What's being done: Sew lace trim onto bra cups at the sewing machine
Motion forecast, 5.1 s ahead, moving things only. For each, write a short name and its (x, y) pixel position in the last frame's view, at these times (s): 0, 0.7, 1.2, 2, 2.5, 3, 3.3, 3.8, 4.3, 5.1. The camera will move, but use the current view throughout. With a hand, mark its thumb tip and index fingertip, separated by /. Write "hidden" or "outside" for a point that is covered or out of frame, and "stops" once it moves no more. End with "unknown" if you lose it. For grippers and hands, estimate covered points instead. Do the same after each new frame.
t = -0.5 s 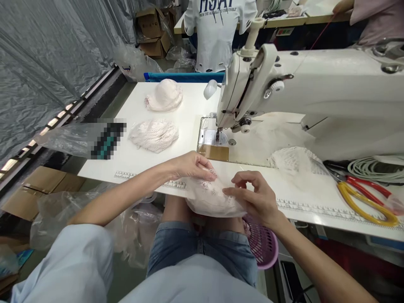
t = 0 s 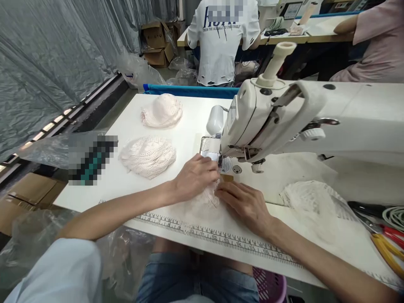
pale lace bra cup with mesh lining: (205, 200) (209, 178) (210, 176) (204, 161) (209, 229) (202, 245) (200, 233) (207, 271) outside outside
left hand: (214, 172)/(216, 176) (215, 157)/(213, 167) unknown
right hand: (226, 191)/(218, 194) (232, 176)/(222, 173) (228, 179)/(223, 174) (227, 178)/(225, 174) (215, 202)/(218, 192) (213, 222)/(215, 225) (210, 220)/(209, 217) (211, 273)/(220, 268) outside outside

